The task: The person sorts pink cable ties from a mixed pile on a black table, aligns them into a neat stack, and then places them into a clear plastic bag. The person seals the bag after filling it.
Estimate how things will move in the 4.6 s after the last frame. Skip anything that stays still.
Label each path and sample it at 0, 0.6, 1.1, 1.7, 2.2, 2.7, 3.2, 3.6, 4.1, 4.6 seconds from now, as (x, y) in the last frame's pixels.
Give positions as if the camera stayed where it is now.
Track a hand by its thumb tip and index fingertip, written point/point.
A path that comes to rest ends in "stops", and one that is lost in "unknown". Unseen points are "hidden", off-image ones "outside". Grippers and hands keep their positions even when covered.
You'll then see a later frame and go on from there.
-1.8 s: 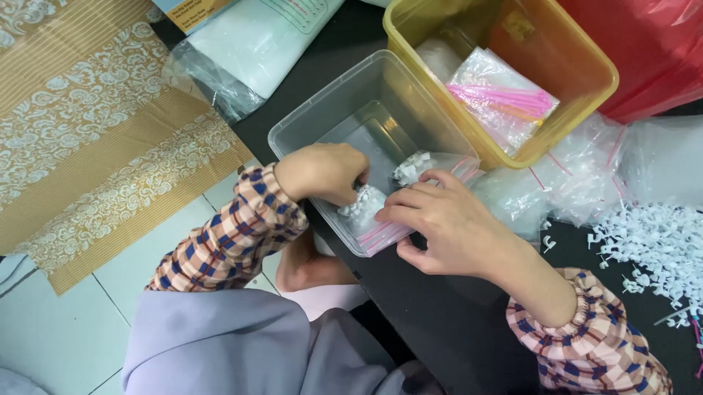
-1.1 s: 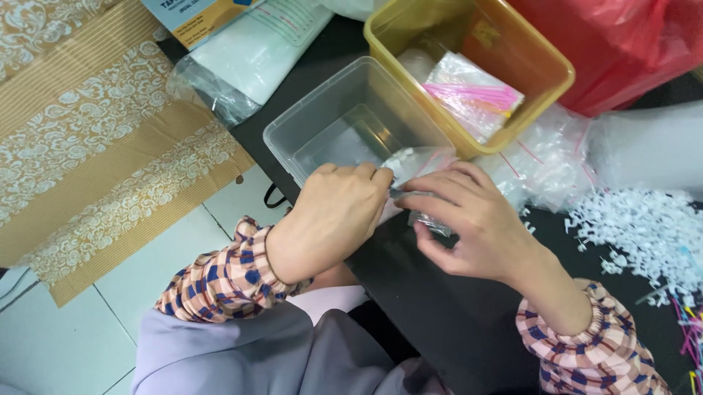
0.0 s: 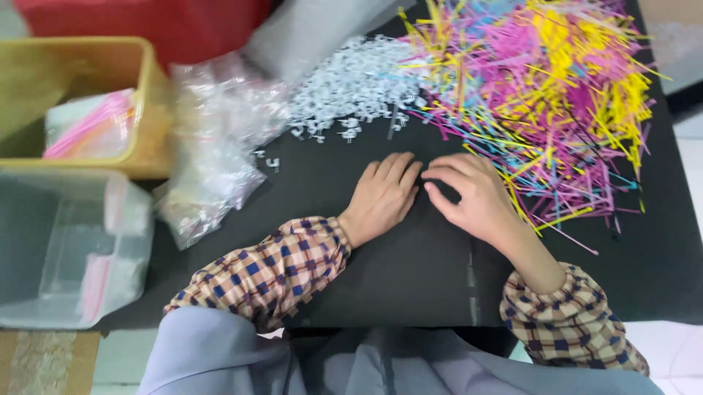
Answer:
pair of pink cable ties: hidden hidden hidden (483, 153) (477, 155) (476, 157) (483, 167) (495, 165) (485, 169) (413, 193)
left hand: (417, 187)/(418, 159) (450, 143)/(451, 122) (449, 146)/(453, 128) (454, 143)/(463, 137) (453, 146)/(455, 144) (469, 150)/(469, 147) (479, 165)/(487, 158) (476, 164)/(493, 155) (472, 171)/(486, 163) (406, 191)/(403, 189)
right hand: (427, 185)/(426, 175) (476, 143)/(481, 119) (484, 153)/(500, 134) (510, 159)/(509, 147) (499, 162)/(500, 161) (477, 169)/(482, 164) (485, 166)/(487, 167) (513, 159)/(510, 153) (476, 174)/(475, 168) (437, 201)/(436, 189)

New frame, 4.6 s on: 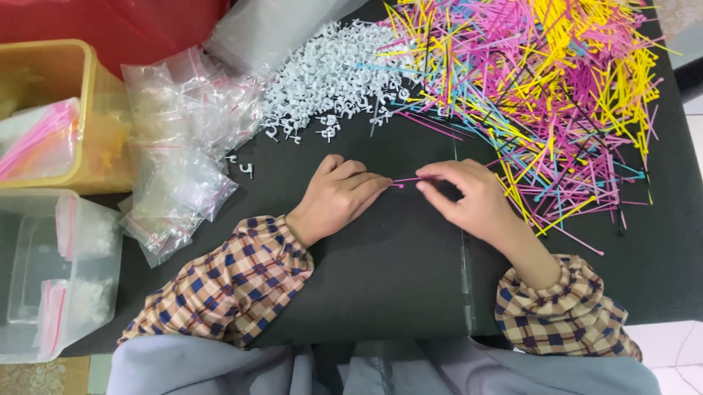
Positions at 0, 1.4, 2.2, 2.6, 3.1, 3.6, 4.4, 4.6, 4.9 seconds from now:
pair of pink cable ties: (398, 182) (335, 168) (329, 165) (329, 165) (329, 165) (329, 165) (333, 167) (335, 163) (338, 155)
pair of pink cable ties: hidden hidden (441, 128) (442, 125) (437, 155) (359, 198) (354, 201) (357, 194) (355, 177)
left hand: (390, 183)/(388, 180) (369, 164)/(371, 150) (424, 111)/(424, 112) (430, 117)/(420, 111) (413, 157)/(415, 146) (334, 193)/(335, 191) (331, 207)/(330, 192) (335, 198)/(334, 193) (329, 180)/(328, 176)
right hand: (426, 183)/(421, 172) (398, 168)/(394, 157) (458, 131)/(460, 130) (460, 124)/(463, 126) (458, 154)/(461, 146) (385, 194)/(384, 194) (365, 173)/(361, 159) (368, 159)/(369, 156) (371, 149)/(372, 148)

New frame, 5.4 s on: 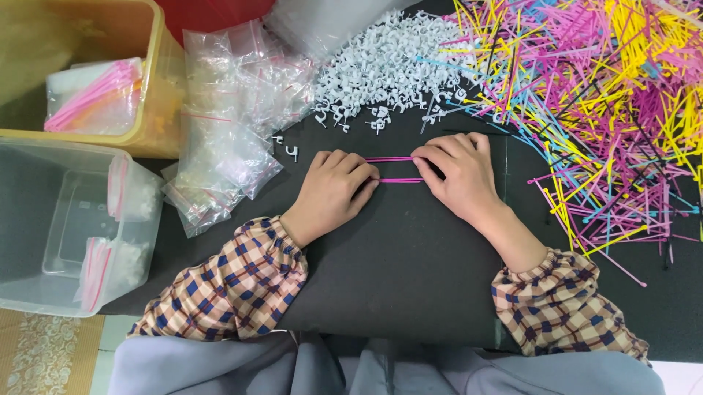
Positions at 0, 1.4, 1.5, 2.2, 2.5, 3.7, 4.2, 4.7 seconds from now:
pair of pink cable ties: (388, 159) (406, 166) (406, 166) (406, 166) (406, 166) (406, 166) (405, 160) (403, 153)
pair of pink cable ties: (395, 180) (401, 180) (401, 180) (401, 180) (401, 180) (401, 180) (401, 180) (400, 155)
pair of pink cable ties: hidden hidden hidden (607, 139) (592, 143) (421, 210) (410, 197) (404, 157)
left hand: (376, 180)/(373, 177) (494, 108)/(494, 107) (494, 107)/(492, 108) (501, 96)/(506, 93) (511, 125)/(526, 122) (384, 212)/(388, 201) (381, 202)/(382, 140) (374, 156)/(375, 146)
right hand: (416, 155)/(417, 153) (538, 139)/(541, 132) (543, 140)/(543, 134) (578, 148)/(595, 145) (558, 152)/(581, 141) (437, 209)/(434, 201) (425, 199)/(429, 148) (425, 155)/(425, 148)

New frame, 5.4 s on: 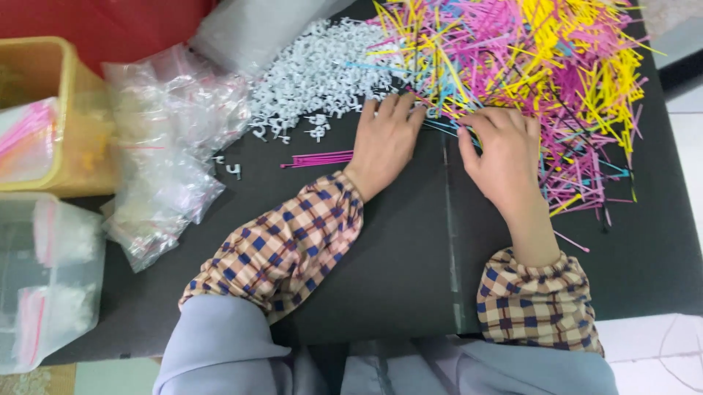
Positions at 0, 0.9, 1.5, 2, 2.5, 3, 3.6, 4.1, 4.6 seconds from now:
pair of pink cable ties: hidden (456, 117) (423, 159) (349, 203) (337, 201) (325, 188) stops
left hand: (413, 118)/(422, 107) (428, 125)/(429, 116) (396, 157)/(399, 153) (330, 200)/(330, 196) (318, 203)/(319, 192) (392, 191)/(395, 177) (472, 109)/(483, 81) (466, 94)/(475, 76) (473, 94)/(482, 80)
right hand: (462, 130)/(462, 121) (465, 113)/(466, 111) (443, 154)/(437, 148) (379, 203)/(370, 196) (371, 198)/(366, 195) (407, 166)/(407, 154) (485, 113)/(496, 84) (509, 105)/(501, 96) (510, 114)/(510, 114)

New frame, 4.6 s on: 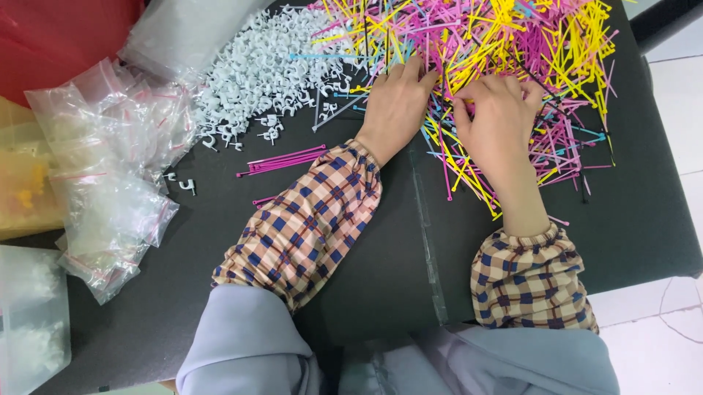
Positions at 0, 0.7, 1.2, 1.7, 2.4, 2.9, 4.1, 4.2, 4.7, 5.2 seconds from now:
pair of pink cable ties: (267, 201) (267, 201) (267, 201) (267, 201) (267, 201) (267, 201) (283, 197) (282, 197) (277, 193) (277, 193)
pair of pink cable ties: hidden (471, 66) (485, 60) (487, 65) (327, 174) (255, 234) (261, 221) stops
left hand: (423, 85)/(430, 69) (453, 69)/(458, 36) (439, 55)/(439, 36) (437, 61)/(445, 35) (331, 164)/(338, 161) (270, 230)/(268, 228) (267, 206)/(265, 194) (270, 207)/(266, 190) (366, 186)/(364, 168) (424, 92)/(426, 82)
right hand: (461, 102)/(462, 102) (479, 70)/(479, 70) (496, 61)/(494, 57) (491, 66)/(489, 56) (359, 167)/(356, 160) (326, 213)/(320, 210) (333, 201)/(325, 192) (332, 203)/(324, 194) (409, 118)/(407, 105) (465, 81)/(475, 59)

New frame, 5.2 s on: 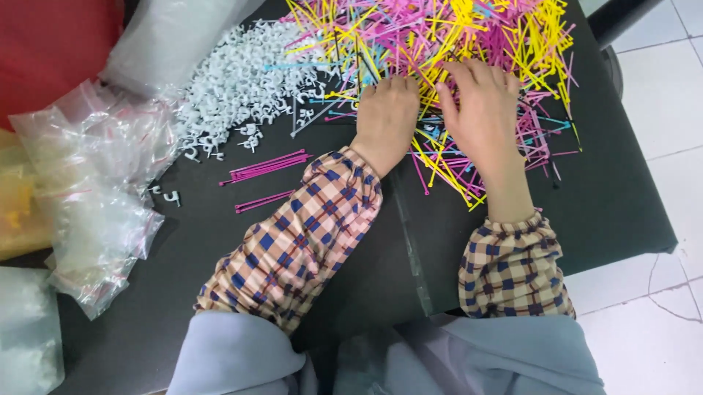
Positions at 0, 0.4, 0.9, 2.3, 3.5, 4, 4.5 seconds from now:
pair of pink cable ties: (250, 236) (250, 236) (250, 236) (250, 236) (273, 229) stops
pink cable tie: hidden hidden (454, 81) (314, 227) (316, 238) (315, 239) (308, 233)
left hand: (403, 97)/(405, 87) (406, 95)/(407, 89) (422, 71)/(418, 69) (302, 229)/(303, 224) (294, 236)/(287, 225) (297, 249)/(291, 238) (288, 236)/(285, 233)
right hand: (441, 86)/(449, 64) (444, 92)/(444, 78) (459, 85)/(458, 71) (329, 219)/(324, 218) (340, 217)/(335, 211) (334, 211)/(331, 209) (325, 213)/(323, 204)

